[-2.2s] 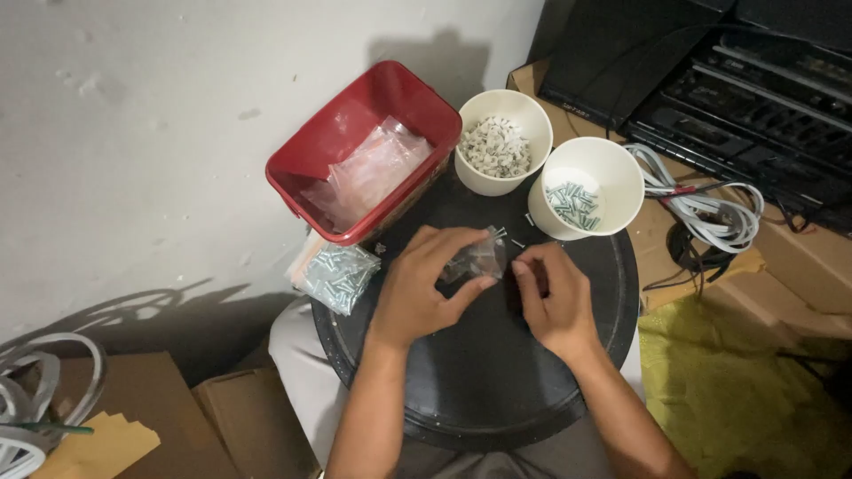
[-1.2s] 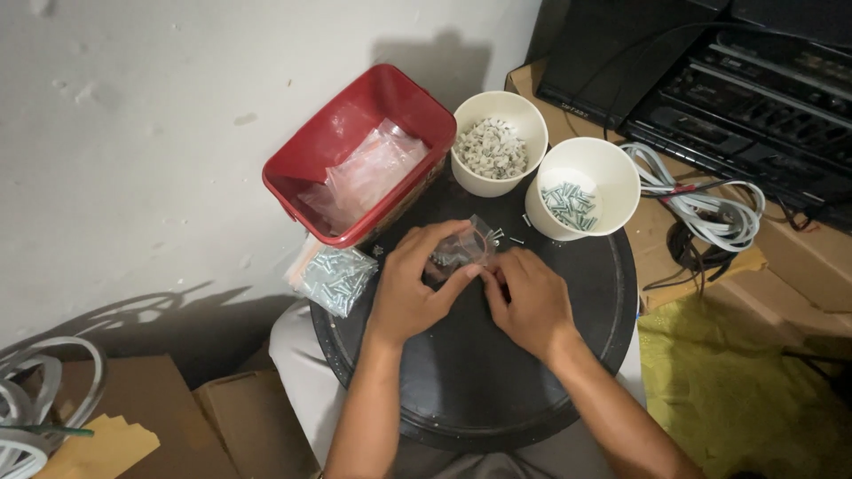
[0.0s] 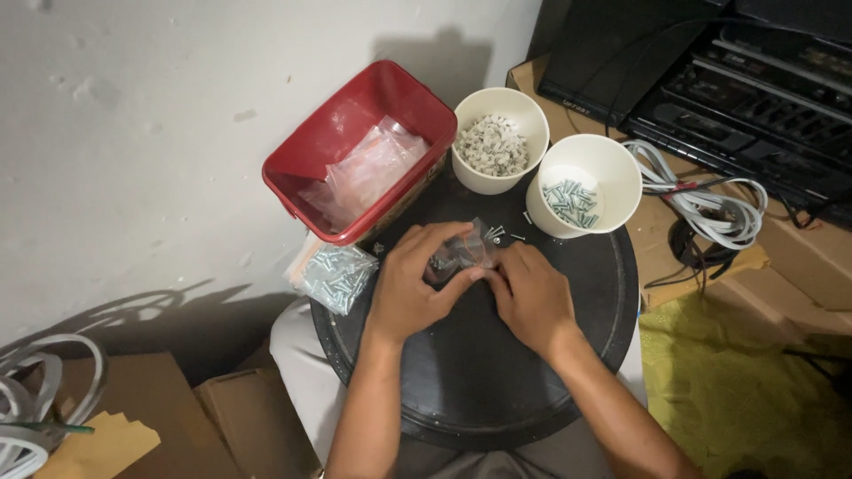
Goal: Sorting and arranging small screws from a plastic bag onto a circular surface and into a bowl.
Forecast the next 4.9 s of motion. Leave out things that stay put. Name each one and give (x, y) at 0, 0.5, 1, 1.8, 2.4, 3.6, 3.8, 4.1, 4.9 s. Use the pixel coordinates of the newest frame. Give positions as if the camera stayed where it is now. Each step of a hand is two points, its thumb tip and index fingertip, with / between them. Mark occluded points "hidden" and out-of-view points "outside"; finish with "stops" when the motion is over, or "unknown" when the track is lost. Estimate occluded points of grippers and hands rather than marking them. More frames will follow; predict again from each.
left hand: (485, 271)/(474, 226) (489, 277)/(483, 234) (486, 272)/(474, 227) (480, 264)/(470, 226) (488, 270)/(481, 229) (487, 268)/(478, 230) (487, 270)/(480, 230) (494, 281)/(489, 239) (477, 265)/(467, 226)
right hand: (488, 271)/(492, 266) (534, 252)/(527, 248) (514, 251)/(517, 253) (484, 265)/(490, 264) (518, 251)/(518, 242) (494, 272)/(498, 269) (506, 260)/(507, 261) (518, 258)/(509, 266) (504, 250)/(503, 241)

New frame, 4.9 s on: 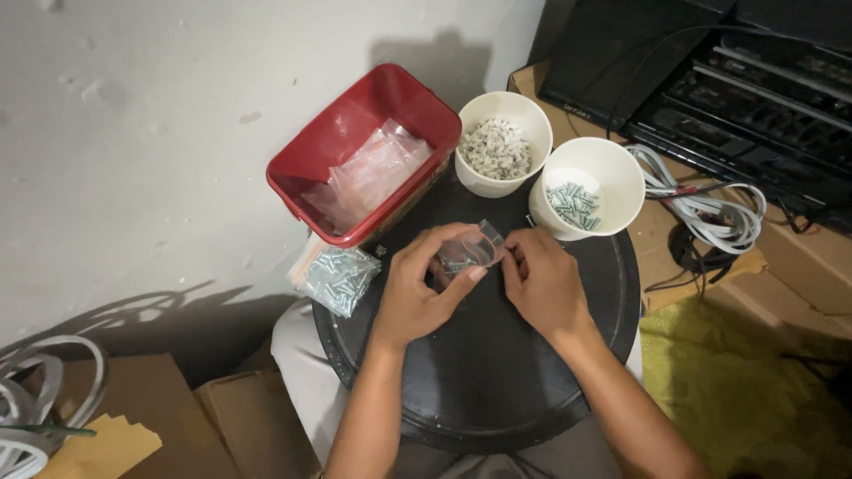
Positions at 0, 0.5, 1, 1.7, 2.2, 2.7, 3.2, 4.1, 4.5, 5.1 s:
small clear zip bag of screws: (469, 251) (474, 257) (465, 250) (473, 250) (488, 271) (496, 279) (481, 257) (468, 266) (476, 269) (507, 281)
small silver screw: (530, 220) (530, 220) (530, 220) (530, 220) (530, 220) (531, 222) (527, 235) (518, 264) hidden hidden
left hand: (483, 268)/(474, 230) (490, 276)/(484, 235) (482, 266)/(470, 226) (481, 264)/(482, 229) (468, 257)/(480, 230) (503, 318)/(494, 243) (475, 265)/(491, 244) (469, 255)/(478, 236) (468, 250)/(481, 236) (512, 297)/(519, 262)
right hand: (509, 254)/(507, 246) (513, 259)/(514, 264) (492, 274)/(499, 273) (529, 252)/(533, 240) (513, 261)/(507, 245) (514, 263)/(532, 228) (512, 264)/(516, 255) (524, 259)/(522, 259) (507, 280)/(511, 271) (537, 266)/(543, 267)

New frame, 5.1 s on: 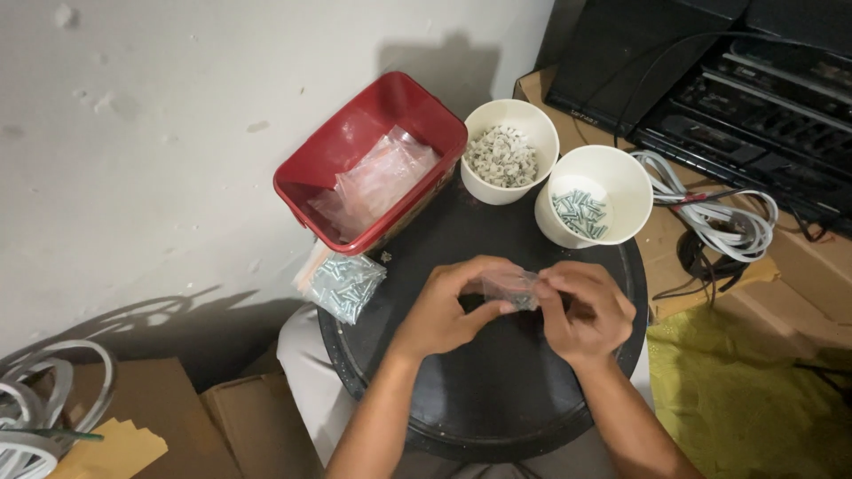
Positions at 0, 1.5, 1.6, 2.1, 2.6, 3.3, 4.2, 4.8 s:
small clear zip bag of screws: (510, 289) (504, 287) (505, 287) (507, 294) (509, 296) (514, 283) (516, 289) (437, 331)
left hand: (515, 304)/(521, 269) (492, 272)/(494, 271) (497, 274)/(497, 274) (510, 281)/(510, 276) (512, 283)/(516, 284) (517, 299)/(521, 259) (512, 276)/(523, 268) (408, 320)/(424, 306)
right hand: (540, 273)/(546, 275) (527, 273)/(529, 272) (524, 274)/(526, 270) (518, 280)/(519, 274) (519, 279)/(514, 278) (531, 273)/(533, 246) (538, 270)/(529, 271) (451, 349)/(442, 299)

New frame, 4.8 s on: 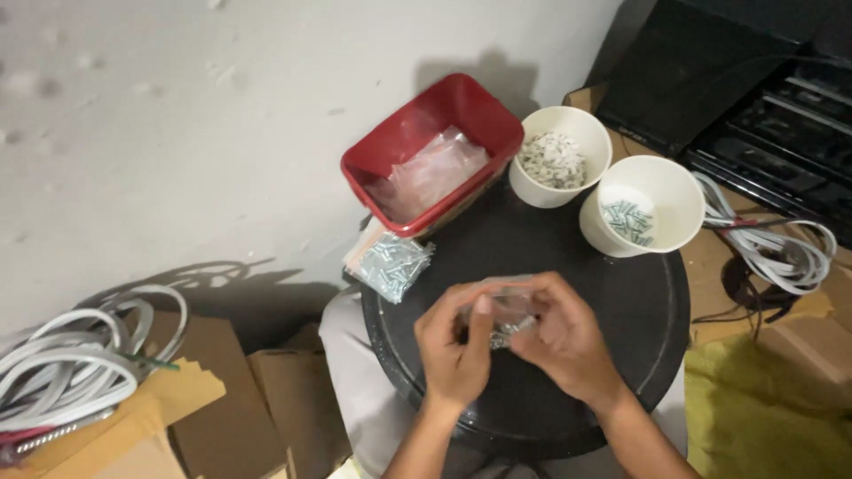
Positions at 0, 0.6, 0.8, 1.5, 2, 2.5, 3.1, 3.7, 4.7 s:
small clear zip bag of screws: (506, 317) (399, 273) (397, 270) (405, 266) (413, 266) (412, 265) (415, 265) (420, 269) (413, 267)
left hand: (483, 299)/(497, 290) (415, 302)/(367, 260) (403, 291)/(359, 257) (364, 266)/(377, 252) (387, 261)/(407, 242) (384, 257)/(405, 238) (384, 256)/(403, 235) (395, 263)/(419, 240) (529, 292)/(537, 257)
right hand: (517, 335)/(510, 290) (436, 282)/(443, 269) (439, 287)/(443, 268) (440, 263)/(423, 258) (448, 262)/(431, 263) (445, 273)/(429, 258) (450, 268)/(437, 252) (456, 271)/(446, 252) (682, 226)/(643, 213)

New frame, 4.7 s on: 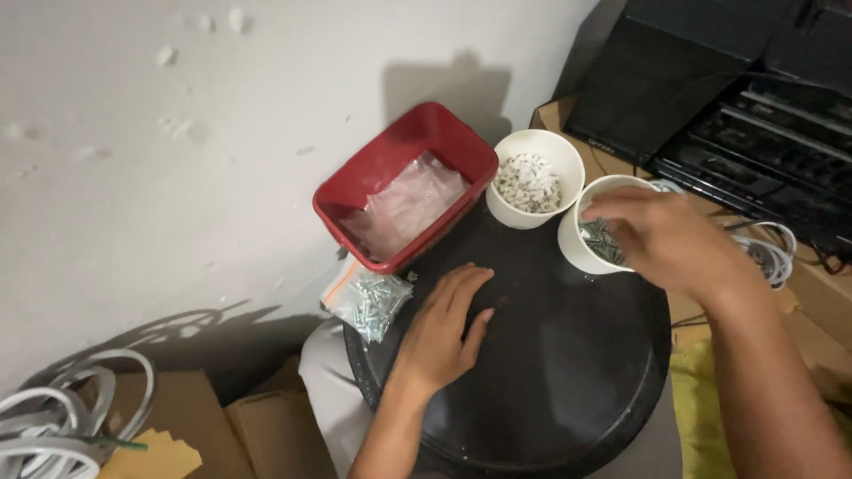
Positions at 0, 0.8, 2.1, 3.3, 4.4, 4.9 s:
left hand: (486, 310)/(489, 275) (485, 312)/(487, 276) (487, 310)/(491, 281) (487, 312)/(491, 291) stops
right hand: (620, 228)/(583, 219) (554, 256)/(581, 245) (572, 267)/(584, 263) (546, 252)/(591, 264) (515, 326)/(552, 333) (505, 310)/(532, 304)

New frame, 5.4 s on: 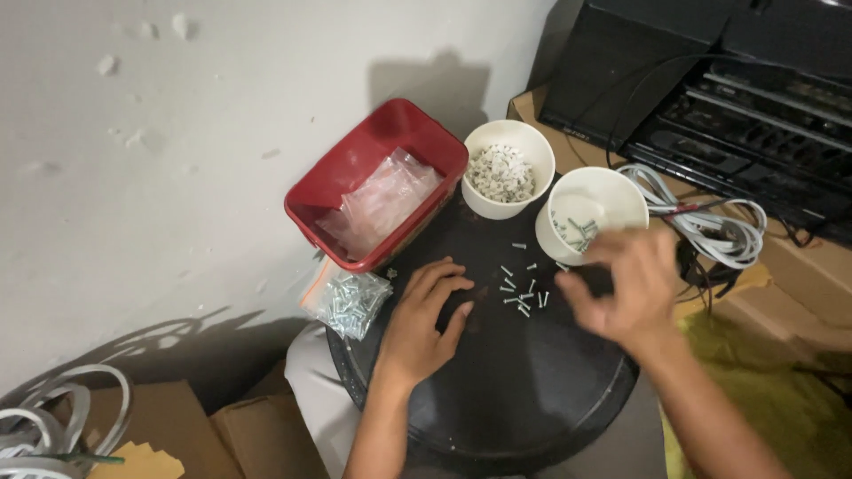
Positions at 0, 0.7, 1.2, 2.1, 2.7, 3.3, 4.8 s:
left hand: (469, 303)/(471, 285) (467, 303)/(470, 287) (466, 304)/(469, 288) (468, 302)/(469, 288) (467, 303)/(470, 285) (467, 305)/(470, 288) (432, 294)/(455, 276)
right hand: (560, 278)/(585, 262) (540, 244)/(558, 232) (552, 205)/(569, 232) (511, 277)/(528, 287) (540, 274)/(540, 278) (577, 314)/(568, 295) (513, 319)/(513, 307)

